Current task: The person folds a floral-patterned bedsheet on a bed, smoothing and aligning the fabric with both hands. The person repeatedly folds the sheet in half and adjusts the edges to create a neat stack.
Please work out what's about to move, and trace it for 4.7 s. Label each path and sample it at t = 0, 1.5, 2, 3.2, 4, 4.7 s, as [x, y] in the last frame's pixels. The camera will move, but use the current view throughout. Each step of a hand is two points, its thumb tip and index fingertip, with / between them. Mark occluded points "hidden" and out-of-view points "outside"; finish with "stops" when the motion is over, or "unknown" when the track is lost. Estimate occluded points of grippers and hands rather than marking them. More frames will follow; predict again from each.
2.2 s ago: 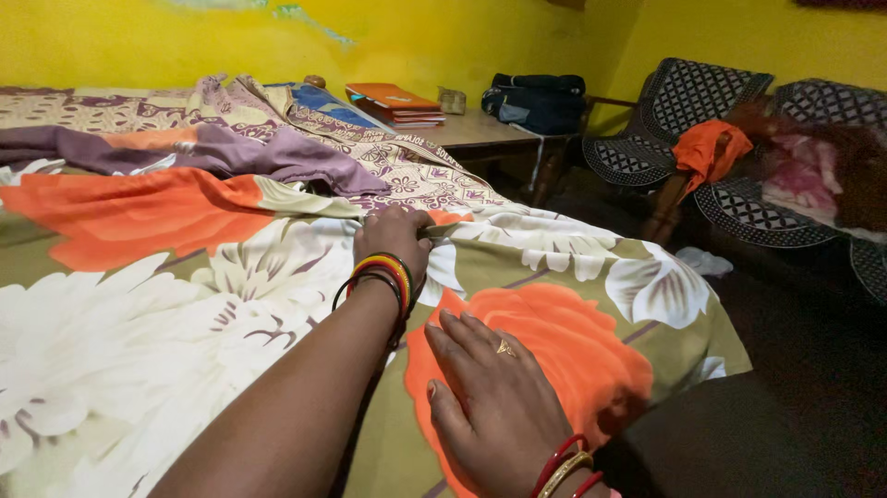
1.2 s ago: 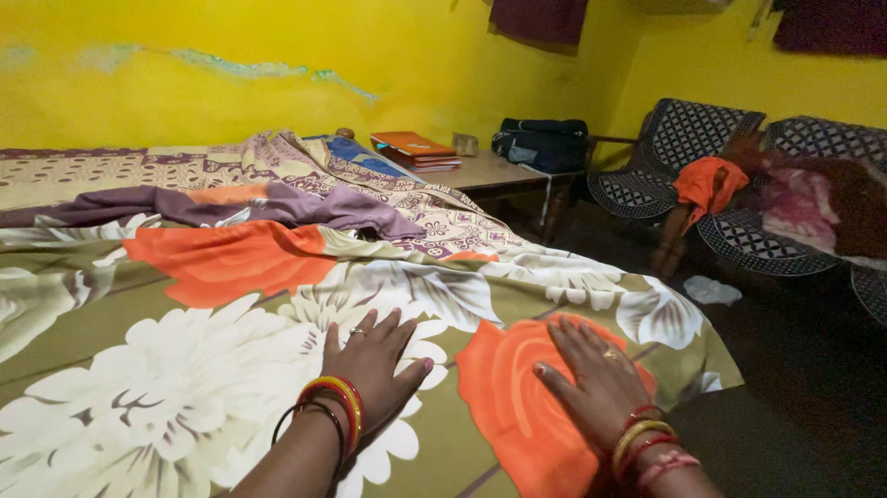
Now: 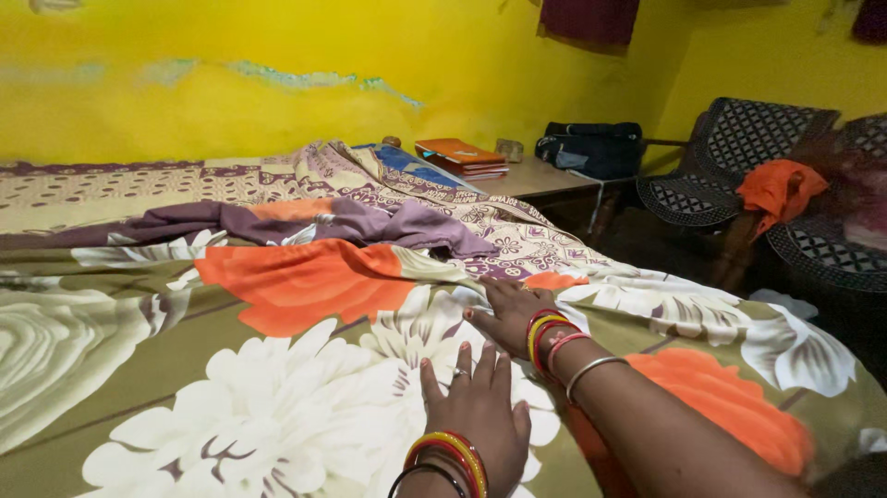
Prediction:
olive floral bedsheet with orange and white flowers: [333, 367] [342, 347] [328, 355] [318, 356] [386, 352] [386, 344]
left hand: [522, 406]/[499, 349] [465, 282]/[465, 269] [458, 266]/[458, 241] [459, 298]/[457, 266] [416, 294]/[389, 276] [425, 302]/[410, 266]
right hand: [472, 317]/[483, 282] [504, 259]/[501, 257] [499, 268]/[500, 263] [507, 261]/[523, 229] [474, 269]/[470, 260] [438, 295]/[440, 274]

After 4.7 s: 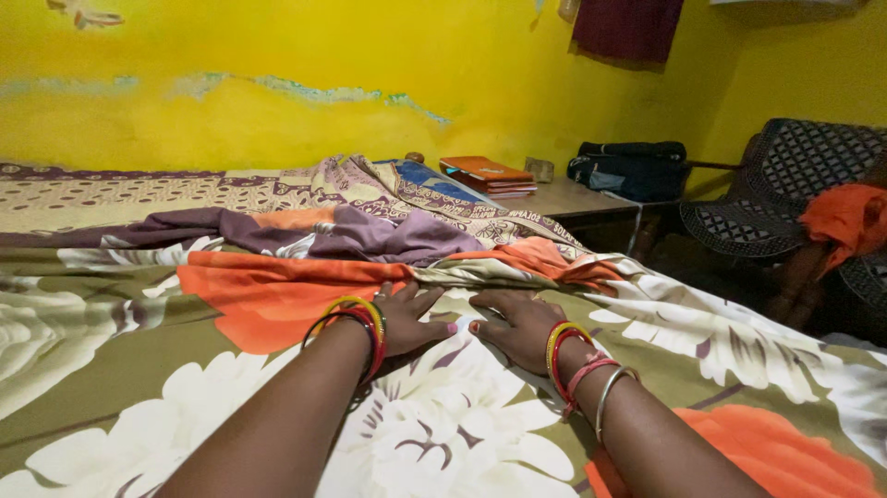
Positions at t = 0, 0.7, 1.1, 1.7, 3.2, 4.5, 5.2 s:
olive floral bedsheet with orange and white flowers: [409, 380] [386, 376] [371, 356] [354, 369] [381, 367] [380, 365] [373, 377]
left hand: [456, 333]/[441, 289] [396, 307]/[384, 278] [379, 313]/[381, 287] [366, 310]/[366, 300] [365, 313]/[362, 305] [371, 315]/[368, 298] [371, 319]/[356, 296]
right hand: [472, 327]/[475, 300] [462, 326]/[456, 301] [466, 296]/[468, 300] [426, 269]/[435, 271] [416, 269]/[424, 272] [420, 276]/[422, 242] [377, 295]/[372, 272]

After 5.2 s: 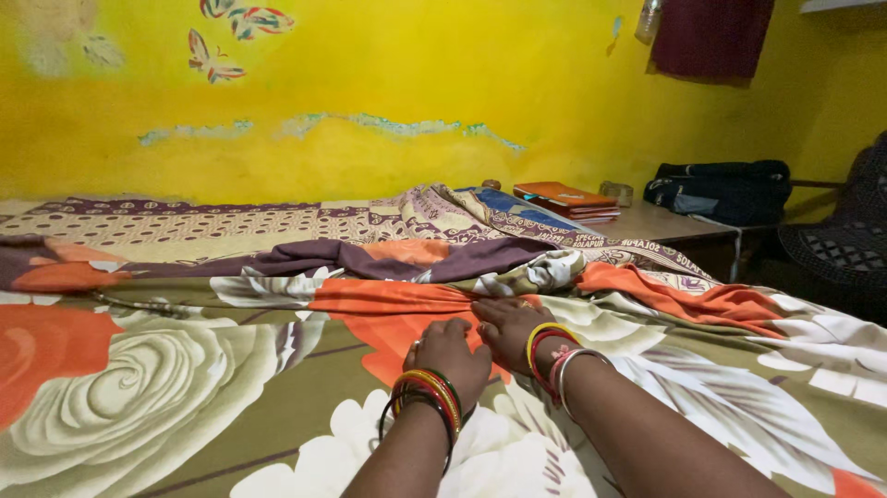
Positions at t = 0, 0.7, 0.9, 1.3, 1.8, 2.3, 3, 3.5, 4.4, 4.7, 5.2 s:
olive floral bedsheet with orange and white flowers: [485, 415] [406, 408] [394, 408] [391, 411] [405, 426] [379, 432] [387, 419] [434, 433] stops
left hand: [484, 355]/[465, 328] [367, 360]/[341, 320] [262, 344]/[236, 340] [288, 359]/[265, 330] [414, 388]/[388, 345] [355, 361]/[352, 322] [387, 369]/[349, 333] [434, 374]/[425, 338] [440, 365]/[427, 329] stops
right hand: [486, 327]/[476, 302] [471, 326]/[463, 315] [471, 326]/[461, 311] [462, 331]/[454, 312] [460, 331]/[453, 311] [383, 379]/[376, 338] [423, 358]/[430, 321] [478, 363]/[480, 326] [573, 323]/[579, 303] [570, 305]/[574, 298] [594, 292]/[604, 284]

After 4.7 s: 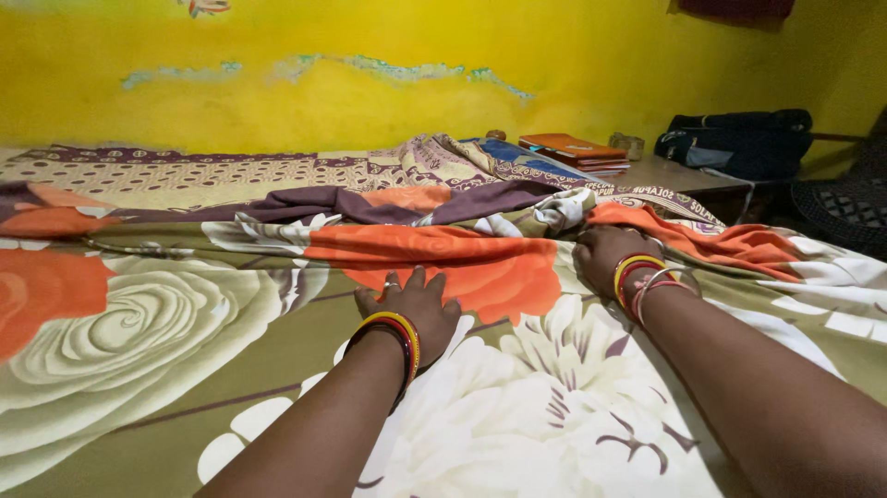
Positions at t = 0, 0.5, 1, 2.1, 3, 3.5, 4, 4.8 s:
olive floral bedsheet with orange and white flowers: [450, 362] [448, 366] [446, 369] [442, 371] [478, 368] [416, 370] [336, 437] [265, 432]
left hand: [453, 302]/[437, 272] [455, 300]/[441, 271] [455, 303]/[442, 276] [462, 307]/[445, 281] [465, 303]/[457, 275] [228, 390]/[213, 335] outside/[185, 463] outside
right hand: [581, 248]/[585, 242] [606, 234]/[615, 227] [587, 236]/[603, 204] [545, 245]/[560, 237] [572, 366]/[571, 302] [547, 358]/[553, 306] [491, 493]/[518, 401] outside

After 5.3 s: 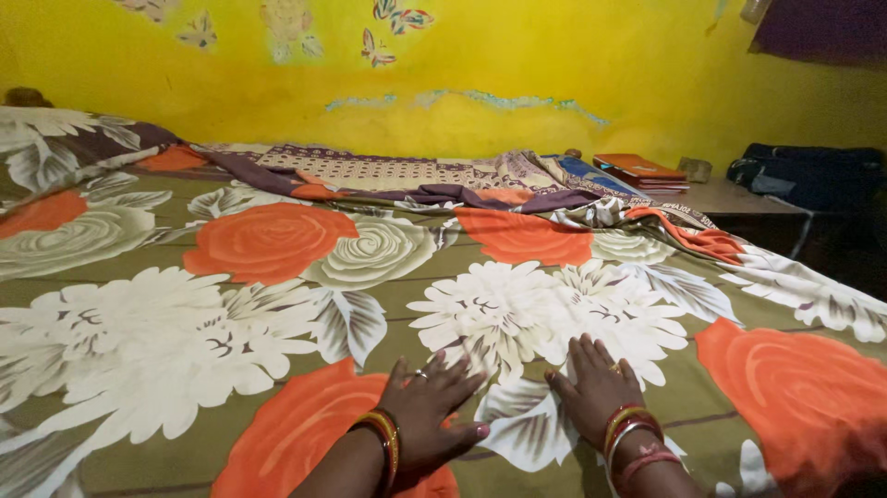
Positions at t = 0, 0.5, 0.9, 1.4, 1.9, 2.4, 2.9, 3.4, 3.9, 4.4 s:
olive floral bedsheet with orange and white flowers: [478, 288] [477, 272] [473, 276] [479, 278] [477, 282] [489, 285] [534, 290] [583, 280] [600, 288] [577, 278]
left hand: [478, 431]/[474, 377] [404, 373]/[376, 331] [451, 372]/[431, 325] [488, 390]/[482, 342] [497, 393]/[487, 346] [521, 387]/[505, 338] [603, 424]/[596, 360] [788, 397]/[778, 341] [791, 399]/[775, 346] [771, 392]/[767, 341]
right hand: [551, 377]/[577, 339] [470, 401]/[482, 345] [644, 370]/[674, 335] [498, 408]/[504, 355] [712, 378]/[746, 351] [680, 406]/[692, 358] [875, 436]/outside outside [785, 378]/[792, 339] [836, 354]/[872, 325]

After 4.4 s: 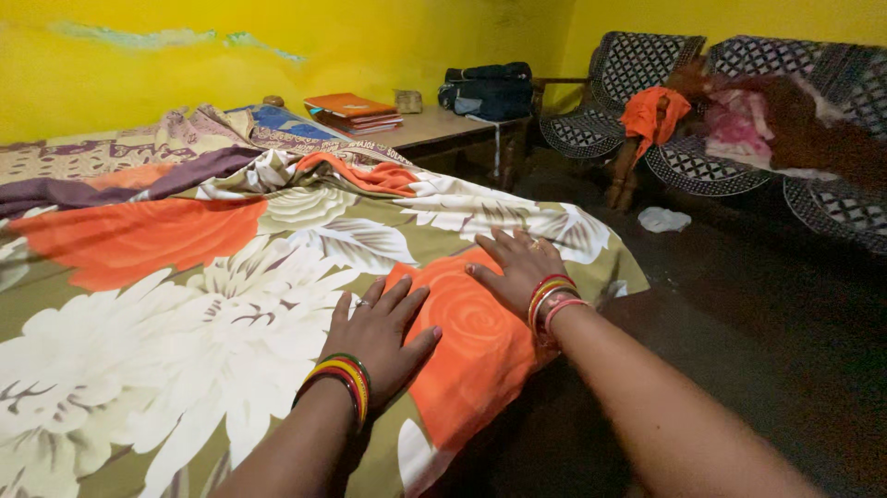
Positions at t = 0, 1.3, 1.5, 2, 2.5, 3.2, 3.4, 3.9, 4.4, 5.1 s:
olive floral bedsheet with orange and white flowers: [222, 302] [345, 302] [339, 285] [344, 276] [330, 283] [329, 279] [329, 276] [337, 255] [345, 235] [315, 217]
left hand: [435, 334]/[421, 285] [370, 239]/[355, 206] [374, 228]/[369, 202] [369, 227]/[359, 198] [372, 229]/[361, 198] [372, 229]/[361, 197] [370, 230]/[359, 197] [373, 226]/[360, 195] [397, 217]/[367, 206] [389, 214]/[361, 204]
right hand: [469, 269]/[482, 234] [421, 231]/[412, 201] [419, 217]/[410, 199] [403, 235]/[412, 208] [404, 244]/[413, 211] [415, 241]/[417, 209] [416, 243]/[416, 210] [416, 238]/[413, 202] [425, 229]/[425, 197] [404, 196]/[399, 188]

